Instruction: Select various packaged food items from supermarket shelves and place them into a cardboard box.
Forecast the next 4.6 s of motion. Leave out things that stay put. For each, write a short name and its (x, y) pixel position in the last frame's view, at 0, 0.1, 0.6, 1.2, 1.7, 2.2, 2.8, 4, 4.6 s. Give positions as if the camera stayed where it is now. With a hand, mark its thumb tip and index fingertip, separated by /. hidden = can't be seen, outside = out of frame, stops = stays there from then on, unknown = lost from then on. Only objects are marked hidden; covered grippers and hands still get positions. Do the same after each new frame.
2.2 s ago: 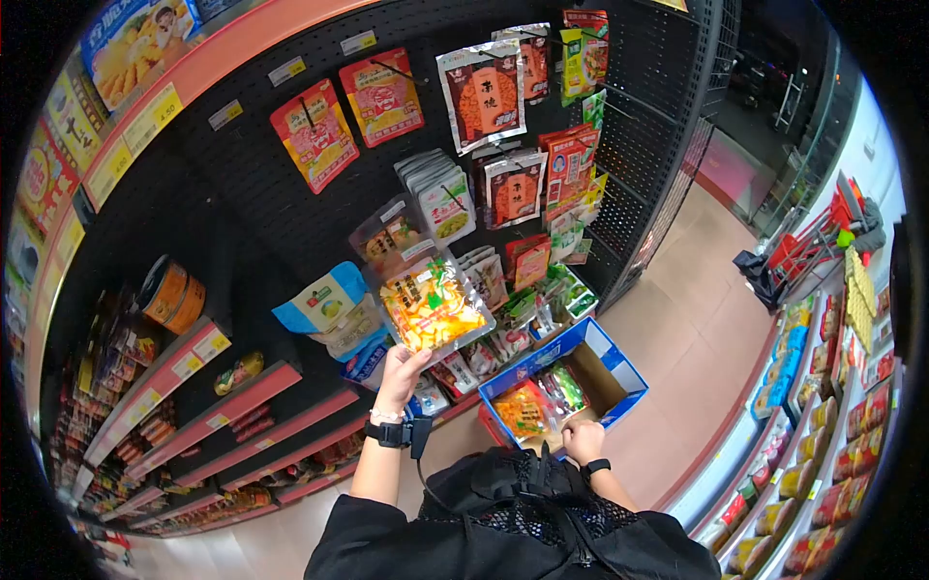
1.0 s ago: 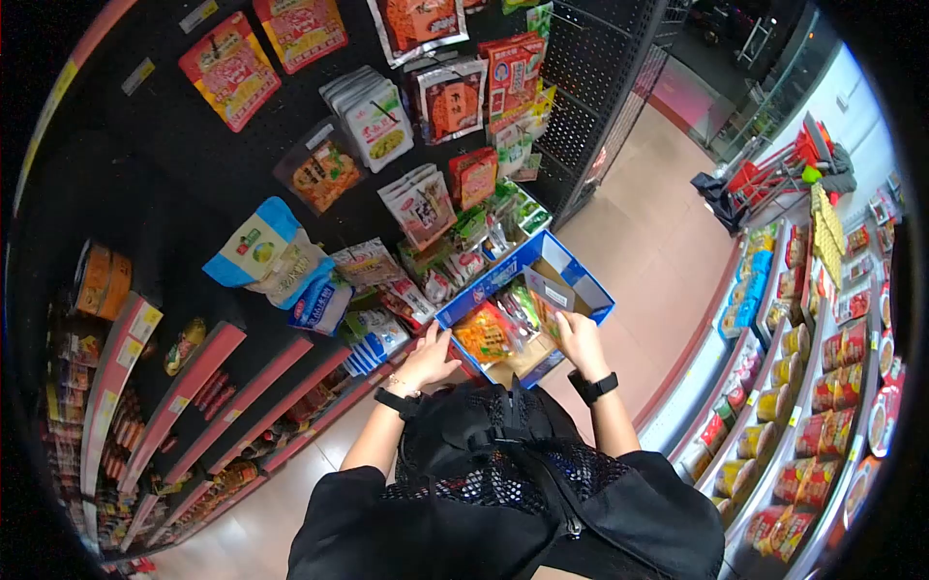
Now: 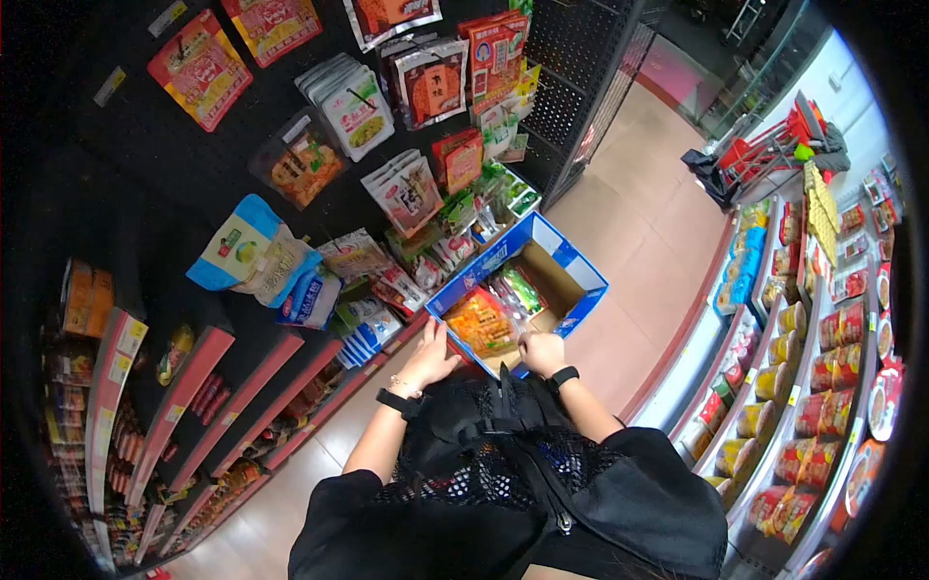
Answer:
blue cardboard box: (517, 297) (516, 297) (518, 295) (520, 290) (519, 289) (519, 290) (520, 291) (519, 291) (532, 278)
stack of white and green pickled bean packets: (353, 113) (353, 113) (353, 113) (353, 113) (354, 110) (360, 112) (363, 116) (375, 144) (379, 147)
left hand: (458, 355)/(443, 318) (457, 355)/(444, 319) (450, 333)/(442, 312) (344, 143)/(350, 144) (358, 126)/(332, 128) (364, 115)/(331, 121) (372, 115)/(349, 105) (375, 146)/(364, 131) unknown
right hand: (523, 339)/(524, 341) (523, 336)/(524, 338) (523, 336)/(525, 337) (525, 334)/(528, 335) (525, 333)/(529, 334) (526, 335)/(529, 336) (525, 335)/(528, 335) (525, 334)/(529, 335) (461, 233)/(465, 196)

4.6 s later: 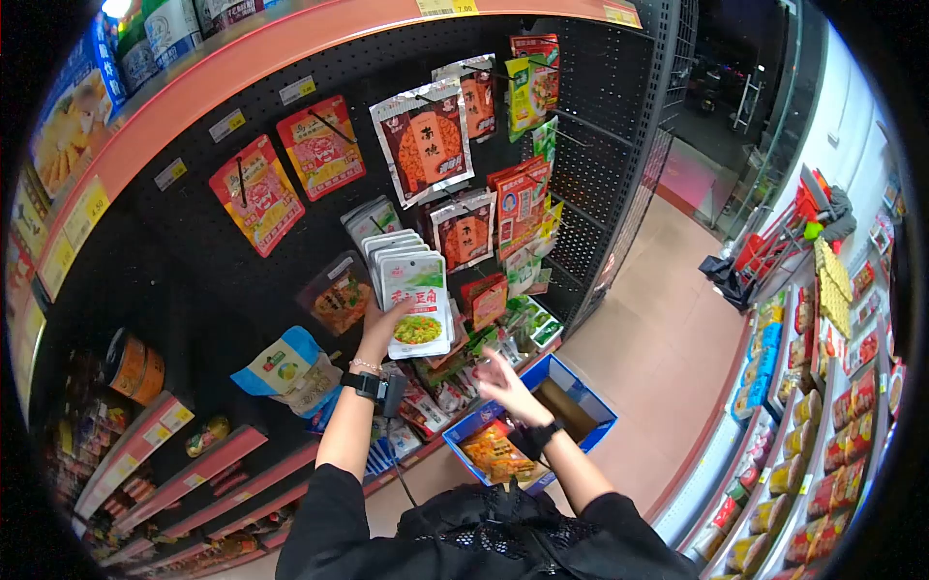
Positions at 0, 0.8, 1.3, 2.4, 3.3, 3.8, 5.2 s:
stack of white and green pickled bean packets: (413, 300) (419, 305) (432, 312) (447, 320) (491, 427) (504, 457) (517, 443)
right hand: (480, 382)/(486, 348) (427, 299)/(422, 287) (438, 304)/(436, 290) (452, 314)/(449, 299) (497, 417)/(491, 405) (513, 439)/(503, 437) (517, 435)/(537, 409)

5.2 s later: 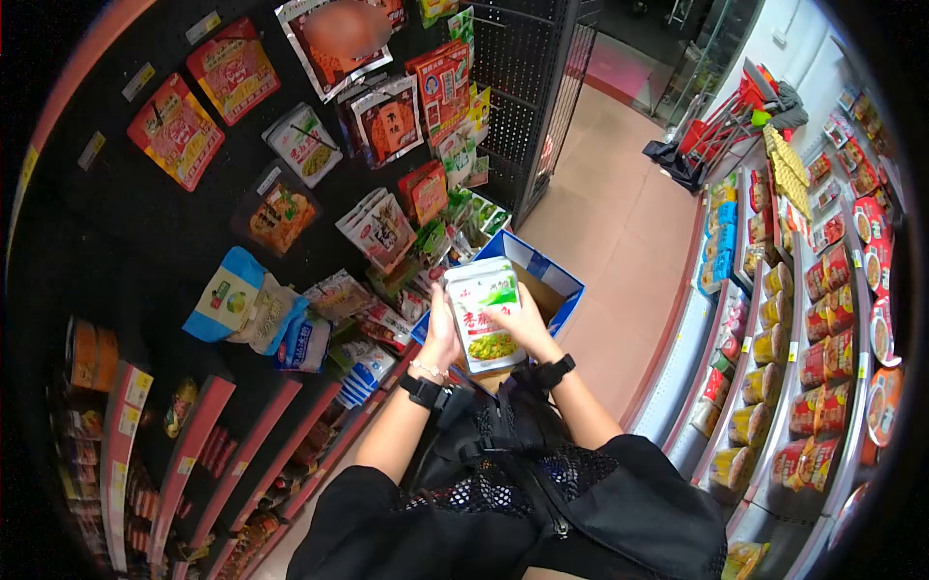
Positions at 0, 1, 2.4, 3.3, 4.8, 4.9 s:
blue cardboard box: (515, 297) (499, 308) (496, 307) (496, 312) stops
stack of white and green pickled bean packets: (486, 315) (489, 329) (467, 353) (474, 347) stops
left hand: (435, 278)/(472, 274) (444, 368)/(428, 339) (440, 369)/(428, 341) (438, 348)/(436, 342) (482, 368)/(451, 367) (476, 375)/(455, 380)
right hand: (485, 309)/(499, 280) (483, 316)/(497, 295) (449, 341)/(467, 316) (532, 324)/(536, 323) (572, 273)/(572, 258) (567, 291)/(561, 280)

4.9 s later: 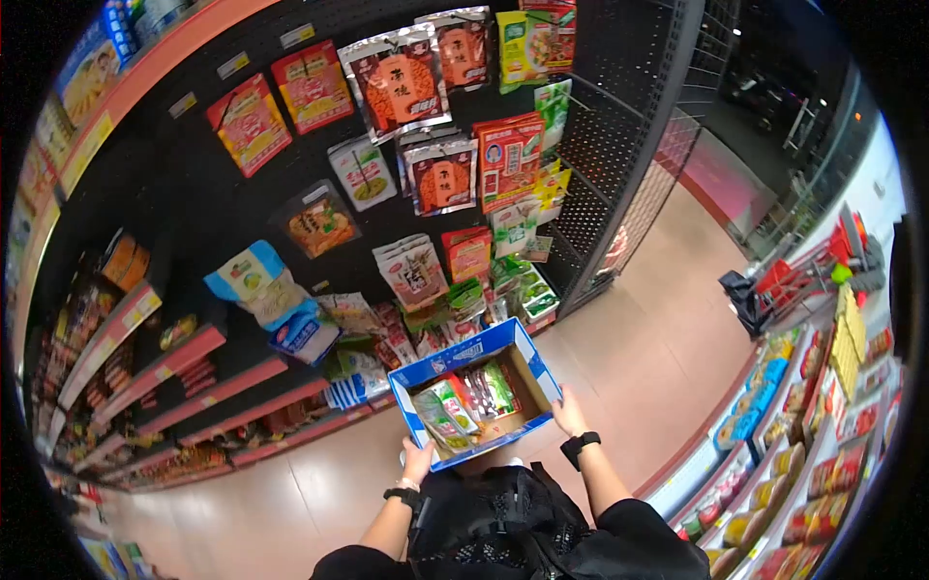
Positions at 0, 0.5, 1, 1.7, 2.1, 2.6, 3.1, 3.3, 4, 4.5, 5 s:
blue cardboard box: (476, 393) (475, 392) (491, 388) (567, 351) (564, 348) (564, 349) (562, 340) (557, 327) (548, 307) (563, 317) (573, 317)
silver-edged brown and orange seasoning packets: (443, 177) (443, 177) (443, 177) (443, 177) (443, 177) (445, 171) (448, 176) (450, 190) (457, 200) (486, 289) (558, 338)
left hand: (430, 433)/(413, 428) (424, 436)/(423, 427) (439, 433)/(438, 428) (531, 394)/(527, 387) (501, 366)/(494, 369) (447, 183)/(410, 166) (442, 184)/(440, 188) (446, 196)/(445, 197) (445, 203)/(451, 197) (479, 276)/(488, 279) (511, 303)/(515, 314)
right hand: (552, 401)/(553, 387) (558, 397)/(558, 382) (570, 395)/(572, 381) (608, 385)/(632, 368) (588, 386)/(599, 373) (566, 379)/(585, 378) (549, 364)/(567, 353) (523, 332)/(527, 324) (495, 301)/(490, 300) (498, 305)/(518, 296) (576, 342)/(582, 338)

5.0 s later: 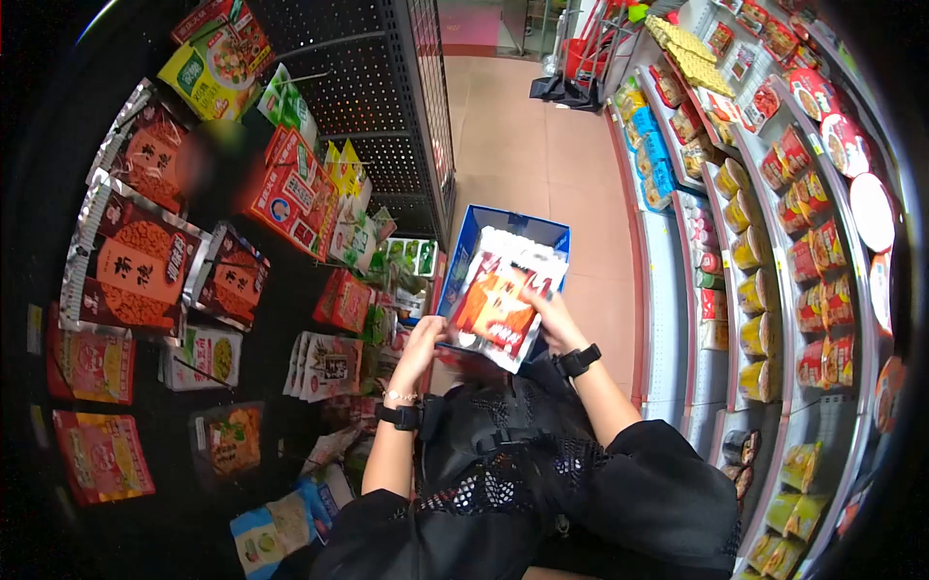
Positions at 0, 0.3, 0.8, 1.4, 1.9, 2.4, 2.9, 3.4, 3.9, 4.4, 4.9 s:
silver-edged brown and orange seasoning packets: (504, 299) (546, 269) (488, 301) (500, 325) (495, 331) (503, 328) (517, 335) (523, 331) stops
red hot pot seasoning packets: (293, 194) (293, 194) (293, 194) (293, 194) (293, 194) (293, 194) (293, 194) (290, 194) (291, 191) (304, 197) (333, 209)
left hand: (438, 317)/(447, 318) (472, 355)/(452, 339) (468, 354)/(446, 339) (464, 353)/(446, 336) (469, 356)/(447, 340) (469, 358)/(449, 341) (465, 355)/(447, 340) (300, 228)/(264, 236) (304, 202)/(287, 205) (313, 205)/(302, 206) (327, 208)/(319, 208)
right hand: (524, 288)/(519, 276) (553, 262)/(549, 256) (499, 300)/(494, 290) (509, 321)/(502, 311) (502, 327)/(500, 323) (508, 316)/(506, 313) (519, 324)/(517, 321) stops

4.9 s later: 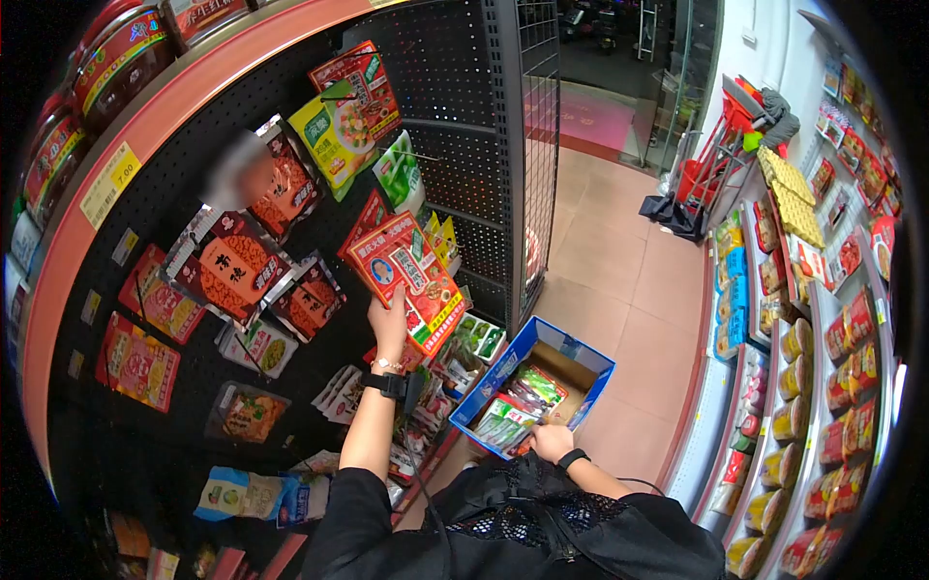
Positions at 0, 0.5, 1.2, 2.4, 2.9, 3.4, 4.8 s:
red hot pot seasoning packets: (408, 283) (458, 305) (484, 375) (523, 404) (528, 422) (527, 425) (532, 430)
left hand: (400, 283)/(396, 279) (442, 298)/(443, 294) (471, 377)/(473, 376) (500, 423)/(497, 410) (506, 440)/(504, 440) (513, 449)/(501, 446) (509, 446)/(516, 437)
right hand: (531, 435)/(539, 434) (534, 433)/(539, 432) (534, 397)/(547, 368) (557, 383)/(565, 378) (548, 402)/(550, 394) (554, 402)/(555, 396) (559, 415)/(558, 402)

